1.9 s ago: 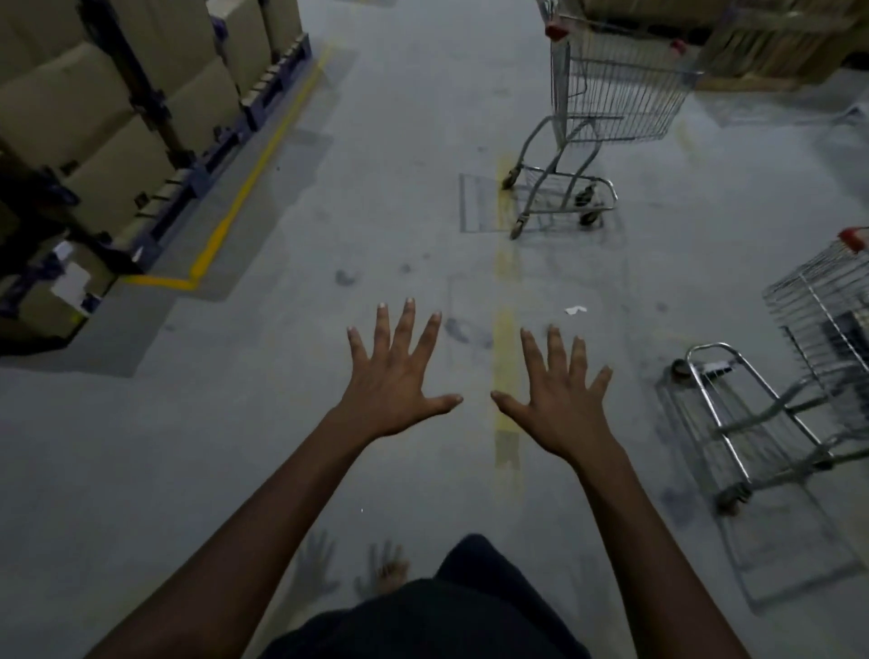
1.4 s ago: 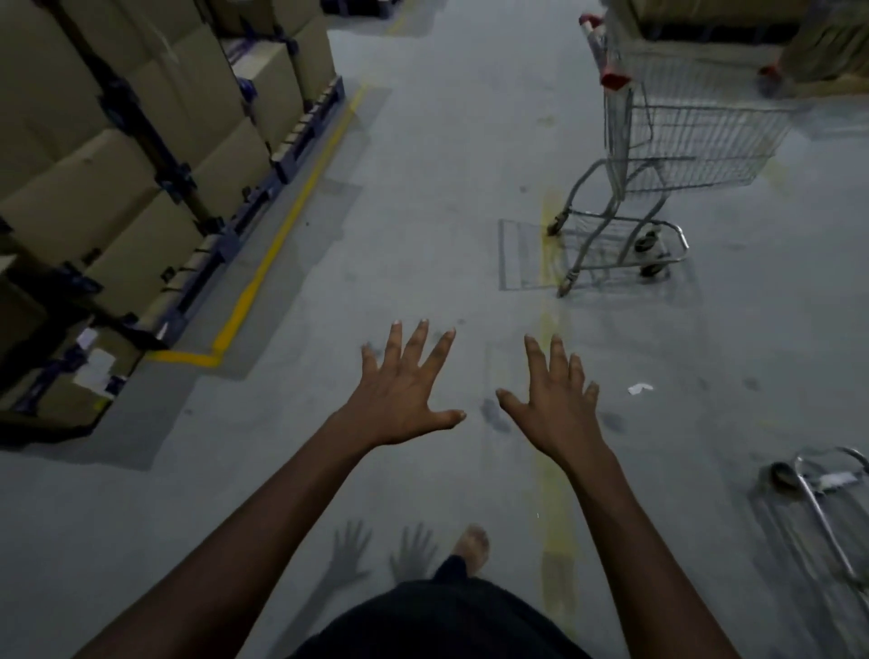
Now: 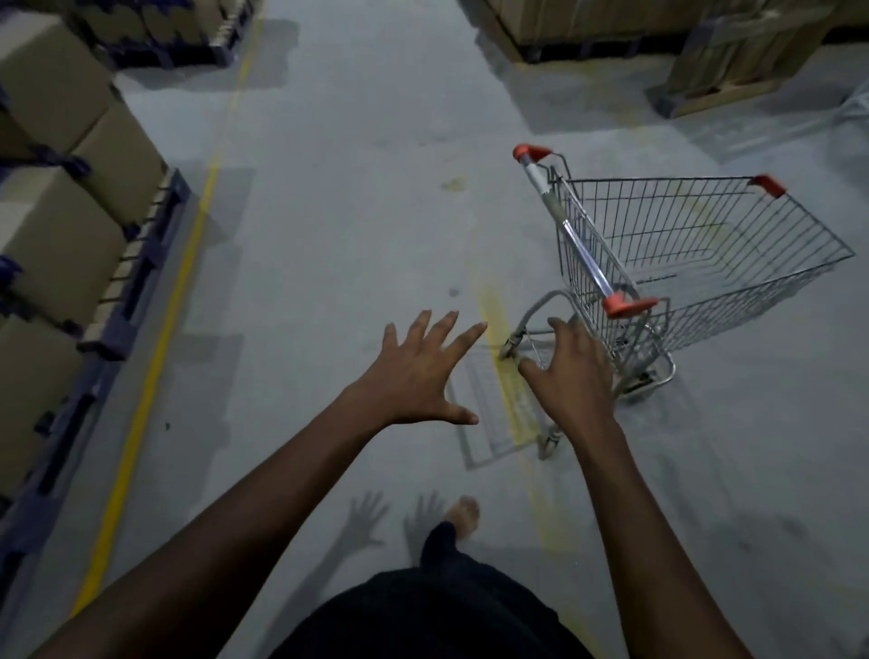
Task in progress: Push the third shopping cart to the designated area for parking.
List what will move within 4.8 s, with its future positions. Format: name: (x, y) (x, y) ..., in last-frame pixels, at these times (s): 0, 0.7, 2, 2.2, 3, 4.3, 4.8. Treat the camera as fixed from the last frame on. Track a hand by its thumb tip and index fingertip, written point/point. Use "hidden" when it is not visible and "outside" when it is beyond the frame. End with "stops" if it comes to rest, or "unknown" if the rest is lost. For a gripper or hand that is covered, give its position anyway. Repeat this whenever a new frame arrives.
wire shopping cart with one red front corner: (672, 258) (663, 274) (653, 347) (659, 395) outside hidden hidden
left hand: (479, 418)/(479, 318) (529, 225)/(572, 181) (482, 265)/(488, 259) (471, 290)/(476, 281) (566, 548)/(581, 531) unknown
right hand: (523, 359)/(553, 319) (547, 254)/(592, 236) (493, 327)/(506, 341) (469, 363)/(478, 377) outside unknown

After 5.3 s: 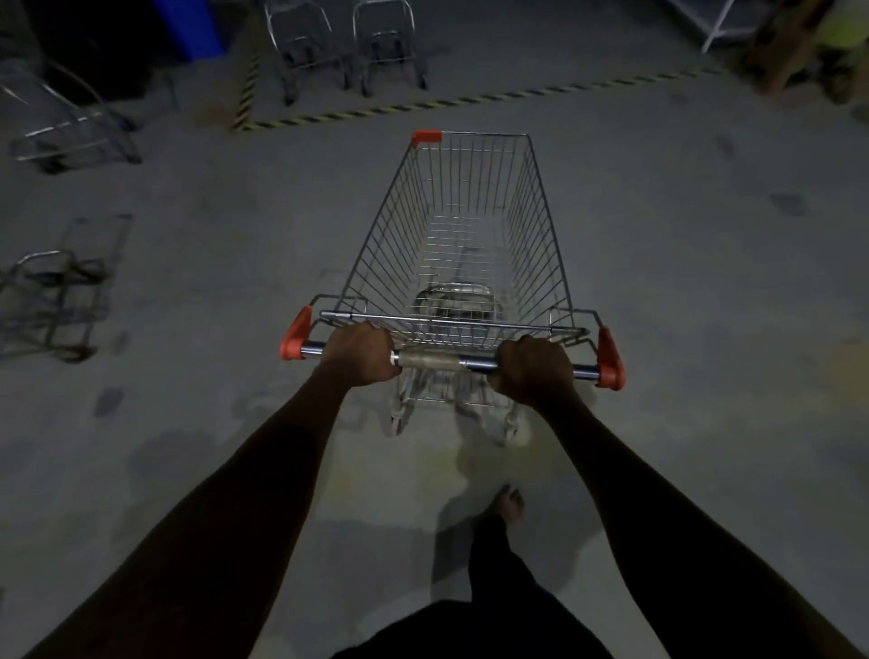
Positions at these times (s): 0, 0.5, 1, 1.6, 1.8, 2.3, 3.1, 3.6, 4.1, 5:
wire shopping cart with one red front corner: (462, 245) (493, 115) (497, 29) outside outside outside outside outside outside outside
left hand: (398, 364)/(380, 357) (467, 215)/(448, 215) (454, 109)/(441, 110) (509, 27)/(496, 31) (520, 7)/(507, 13) outside outside outside outside outside
right hand: (503, 357)/(518, 361) (541, 200)/(557, 205) (518, 106)/(530, 108) (559, 35)/(567, 32) (574, 21)/(579, 8) outside outside outside outside outside

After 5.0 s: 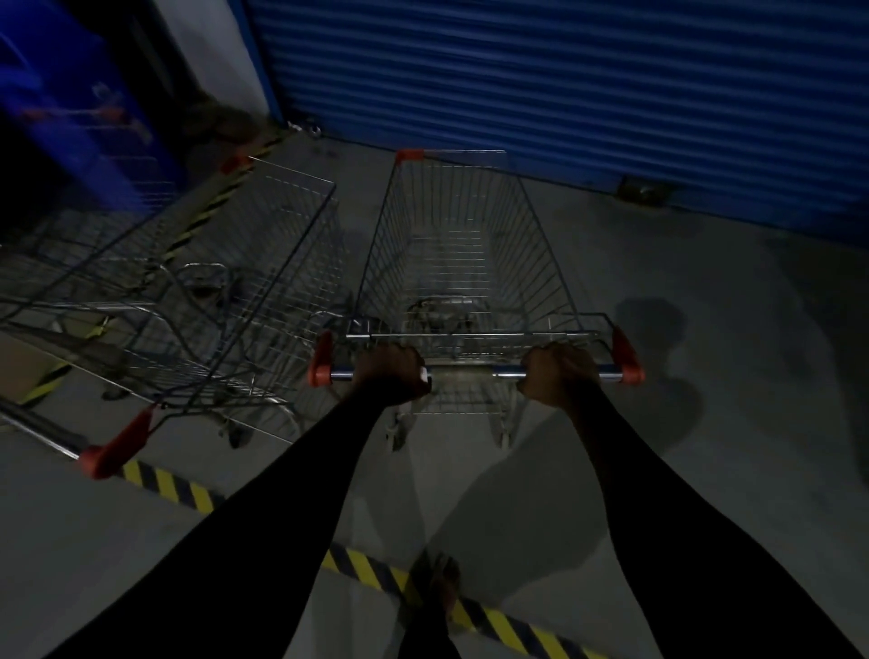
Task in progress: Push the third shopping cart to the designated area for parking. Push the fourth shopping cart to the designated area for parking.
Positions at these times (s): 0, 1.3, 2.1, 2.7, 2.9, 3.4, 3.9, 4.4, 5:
right hand: (522, 374)/(533, 371) outside unknown

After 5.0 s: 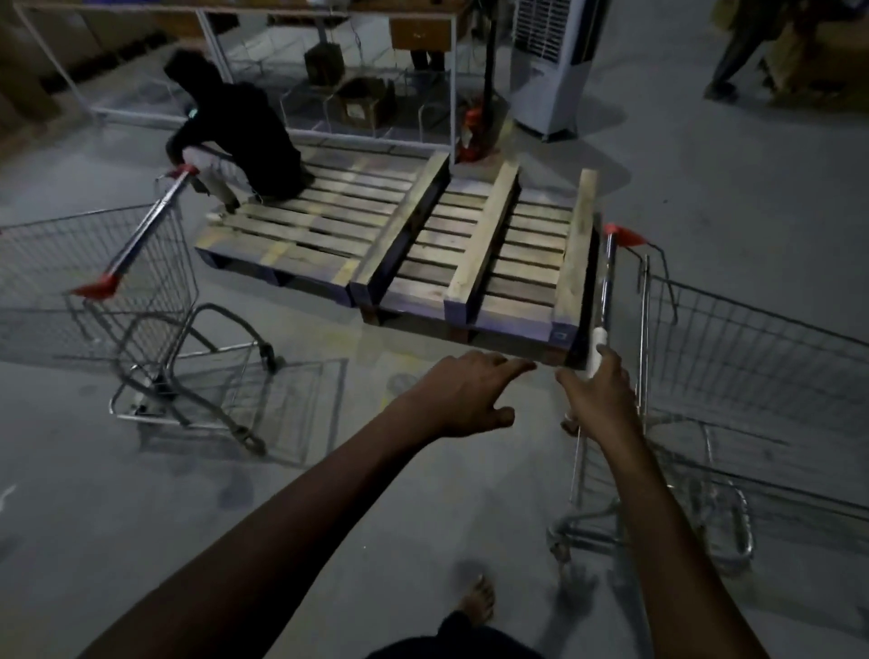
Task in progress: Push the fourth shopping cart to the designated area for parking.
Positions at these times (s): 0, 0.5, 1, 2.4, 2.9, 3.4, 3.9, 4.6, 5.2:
wire shopping cart with two red front corners: (740, 408) (769, 436) (773, 448) (832, 627) outside outside outside hidden hidden
left hand: (514, 406)/(531, 351) (555, 300)/(584, 276) (573, 303)/(621, 290) (647, 343)/(663, 348) (760, 498)/(781, 503) outside outside unknown
right hand: (557, 366)/(598, 344) (564, 334)/(605, 336) (570, 334)/(606, 354) (621, 382)/(620, 408) (736, 572)/(730, 606) outside outside unknown

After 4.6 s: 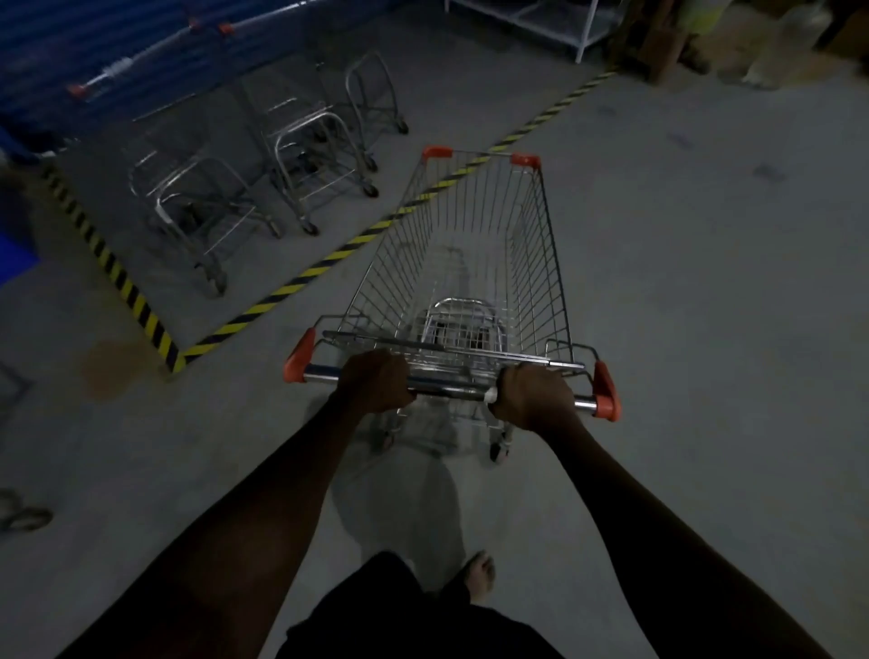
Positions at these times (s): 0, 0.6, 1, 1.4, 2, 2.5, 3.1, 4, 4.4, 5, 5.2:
wire shopping cart with two red front corners: (468, 265) (516, 118) (542, 61) (551, 9) outside outside outside outside outside outside (429, 44)
left hand: (412, 392)/(399, 379) (482, 213)/(470, 208) (501, 136)/(491, 133) (532, 82)/(521, 84) (515, 24)/(506, 27) outside/(492, 1) outside outside outside outside outside
right hand: (495, 387)/(517, 389) (550, 207)/(564, 209) (555, 134)/(572, 138) (582, 73)/(593, 74) (557, 25)/(566, 21) outside outside outside outside outside outside

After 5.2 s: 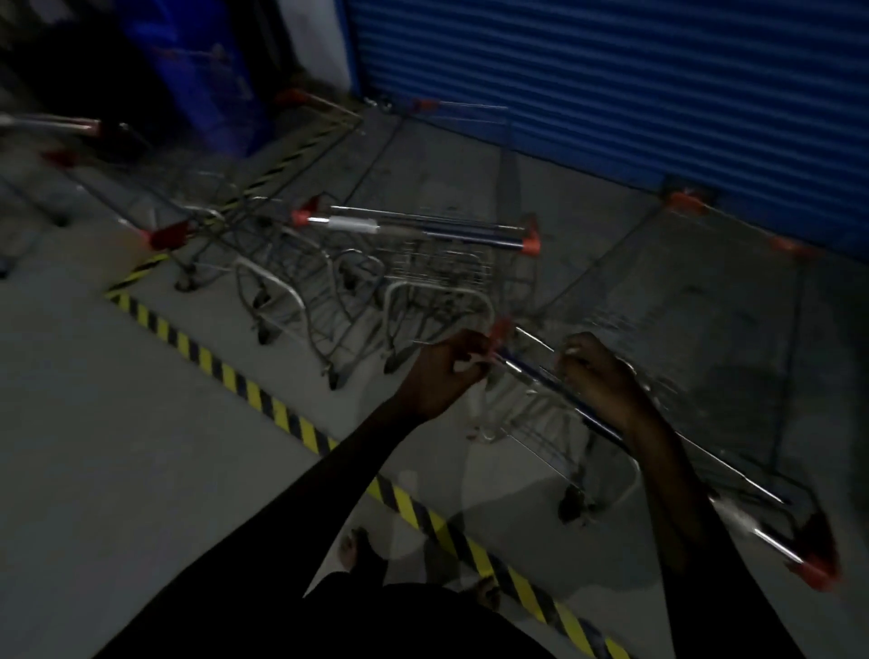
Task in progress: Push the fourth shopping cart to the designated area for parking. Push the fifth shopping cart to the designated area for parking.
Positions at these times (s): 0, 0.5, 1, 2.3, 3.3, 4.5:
left hand: (486, 368)/(486, 351) (9, 356)/(73, 333) outside outside outside outside
right hand: (558, 360)/(553, 357) (190, 291)/(170, 305) outside outside outside outside

